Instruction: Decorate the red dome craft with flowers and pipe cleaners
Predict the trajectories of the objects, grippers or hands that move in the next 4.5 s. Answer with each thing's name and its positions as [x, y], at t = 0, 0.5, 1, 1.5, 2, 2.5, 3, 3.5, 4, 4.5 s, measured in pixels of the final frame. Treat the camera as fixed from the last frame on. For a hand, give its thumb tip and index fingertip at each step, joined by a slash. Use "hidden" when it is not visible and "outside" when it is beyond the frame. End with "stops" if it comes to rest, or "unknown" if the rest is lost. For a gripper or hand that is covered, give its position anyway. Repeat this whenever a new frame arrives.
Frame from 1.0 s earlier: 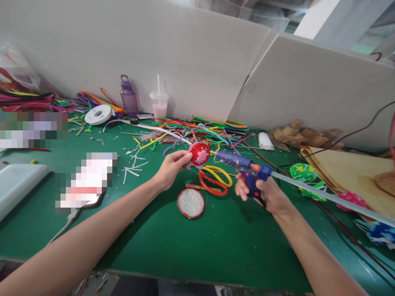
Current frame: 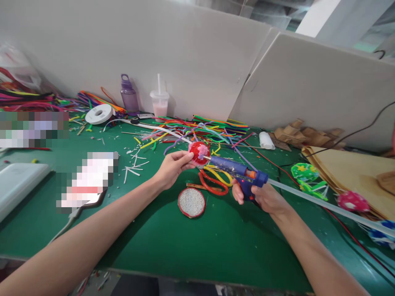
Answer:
red dome craft with pink flower: [199, 154] [199, 154] [196, 150] [195, 149] [194, 150] [195, 151] [200, 155] [204, 160] [210, 166] [211, 166]
blue hot glue gun: [244, 175] [241, 175] [255, 165] [246, 186] [265, 190] stops
left hand: [195, 155]/[195, 157] [196, 155]/[194, 158] [190, 150]/[190, 155] [190, 150]/[189, 155] [189, 151]/[190, 156] [190, 153]/[191, 156] [194, 156]/[193, 161] [199, 161]/[198, 166] [205, 169]/[204, 173] [206, 169]/[205, 173]
right hand: [252, 189]/[234, 184] [248, 188]/[232, 184] [261, 181]/[251, 171] [251, 193]/[246, 177] [200, 210]/[200, 214] [197, 207]/[198, 213] [217, 175]/[218, 179] [222, 167]/[222, 170] stops

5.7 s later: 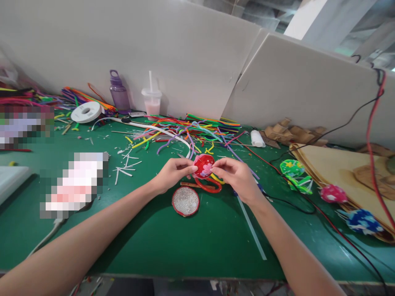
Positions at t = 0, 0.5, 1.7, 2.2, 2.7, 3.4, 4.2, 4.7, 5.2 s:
red dome craft with pink flower: [204, 166] [203, 167] [197, 155] [199, 158] [204, 163] stops
left hand: [199, 168]/[198, 173] [199, 169]/[198, 174] [191, 157]/[192, 159] [193, 159]/[193, 162] [199, 164]/[199, 169] stops
right hand: [212, 168]/[213, 169] [210, 168]/[212, 169] [184, 202]/[185, 205] [213, 171]/[210, 179] [212, 172]/[211, 174] [216, 171]/[217, 175] [213, 171]/[214, 175] [213, 172]/[214, 176] [214, 173]/[216, 178]

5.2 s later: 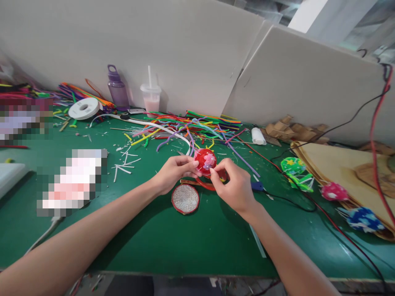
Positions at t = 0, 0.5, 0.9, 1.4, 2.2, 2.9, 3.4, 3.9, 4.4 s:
right hand: [214, 170]/[216, 176] [213, 170]/[215, 175] [213, 169]/[217, 175] [213, 171]/[216, 176] [226, 165]/[230, 170] [214, 173]/[206, 168] [214, 175]/[206, 169] [213, 173]/[205, 166] [218, 174]/[209, 168]

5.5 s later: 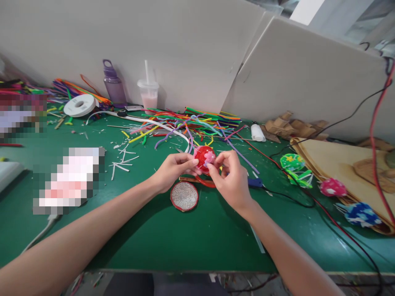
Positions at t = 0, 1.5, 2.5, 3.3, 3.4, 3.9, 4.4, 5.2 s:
red dome craft with pink flower: [205, 159] [198, 150] [198, 150] [198, 150] [198, 150] [198, 150] [200, 152] [201, 154]
left hand: [200, 162]/[199, 167] [189, 152]/[191, 155] [189, 152]/[190, 155] [188, 153]/[190, 155] [189, 153]/[190, 156] [188, 152]/[190, 155] [191, 153]/[193, 157] [196, 157]/[196, 161]
right hand: [210, 166]/[218, 165] [212, 160]/[213, 168] [213, 165]/[214, 166] [217, 168]/[220, 167] [217, 169]/[221, 166] [216, 165]/[217, 169] [217, 164]/[208, 151] [206, 170]/[208, 170]

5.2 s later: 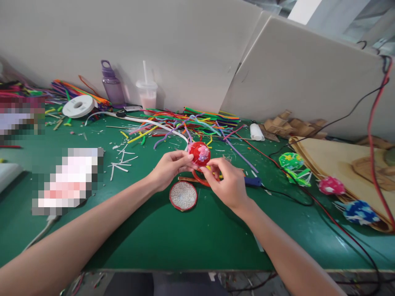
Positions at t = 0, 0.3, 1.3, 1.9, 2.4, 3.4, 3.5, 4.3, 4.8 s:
red dome craft with pink flower: [199, 154] [202, 158] [201, 151] [204, 154] [203, 154] [194, 147] [197, 153] [202, 157] [203, 159]
left hand: [195, 156]/[195, 160] [199, 162]/[198, 166] [195, 157]/[195, 159] [199, 162]/[199, 165] [199, 164]/[199, 166] [189, 151]/[189, 154] [191, 152]/[193, 155] [202, 171]/[201, 165] [200, 169]/[198, 161]
right hand: [205, 170]/[207, 169] [206, 169]/[208, 177] [209, 162]/[214, 160] [205, 165]/[214, 169] [206, 163]/[212, 170] [202, 171]/[201, 171] [202, 169]/[203, 174] [201, 169]/[208, 184] [200, 170]/[210, 185]

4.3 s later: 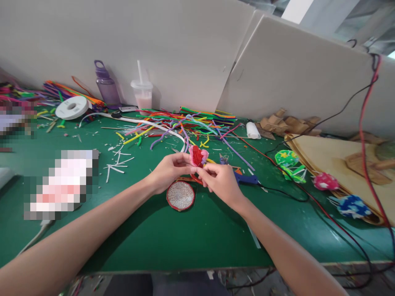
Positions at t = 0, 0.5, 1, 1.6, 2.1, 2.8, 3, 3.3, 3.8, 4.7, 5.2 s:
red dome craft with pink flower: [198, 156] [199, 158] [200, 171] [201, 159] [202, 157] [196, 148] [198, 149] [197, 154] [194, 157] [168, 134] [174, 139]
left hand: [198, 170]/[197, 165] [196, 168]/[194, 160] [184, 151]/[182, 148] [185, 152]/[186, 148] [191, 159]/[195, 162] [187, 155]/[186, 157] [187, 156]/[188, 159] [184, 151]/[185, 158] [185, 152]/[185, 160] [160, 134]/[161, 136] [165, 137]/[165, 141]
right hand: [197, 169]/[204, 183] [196, 170]/[206, 184] [215, 154]/[212, 157] [211, 156]/[216, 160] [199, 166]/[205, 156] [213, 152]/[206, 154] [209, 155]/[207, 155] [208, 157]/[208, 158] [206, 160]/[206, 160] [232, 143]/[225, 144] [251, 135]/[241, 139]

